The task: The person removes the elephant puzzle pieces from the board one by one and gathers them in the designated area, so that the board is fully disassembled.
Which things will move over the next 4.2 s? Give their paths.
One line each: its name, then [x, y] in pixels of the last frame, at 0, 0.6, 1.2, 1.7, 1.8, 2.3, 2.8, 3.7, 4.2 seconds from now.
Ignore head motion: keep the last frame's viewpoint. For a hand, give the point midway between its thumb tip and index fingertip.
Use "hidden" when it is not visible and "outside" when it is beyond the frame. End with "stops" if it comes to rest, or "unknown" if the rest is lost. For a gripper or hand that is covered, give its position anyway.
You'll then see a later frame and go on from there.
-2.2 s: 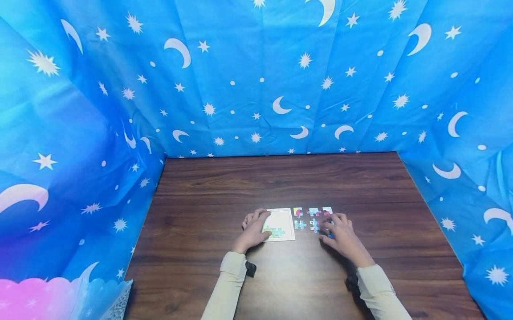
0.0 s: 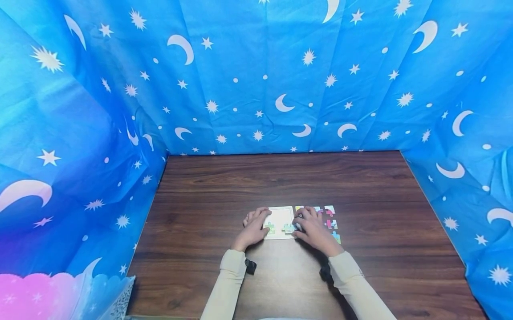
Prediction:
blue and green puzzle piece: [289, 228] [313, 234] [319, 239] [319, 239] [319, 239] [319, 239] [319, 239] hidden hidden
light green corner puzzle piece: [270, 229] [270, 229] [270, 229] [270, 229] [270, 229] [270, 229] [271, 231] [295, 228] [302, 236]
right hand: [296, 229] [320, 234] [322, 235] [308, 229] [303, 227] [280, 227] [276, 229] [301, 229] [308, 236]

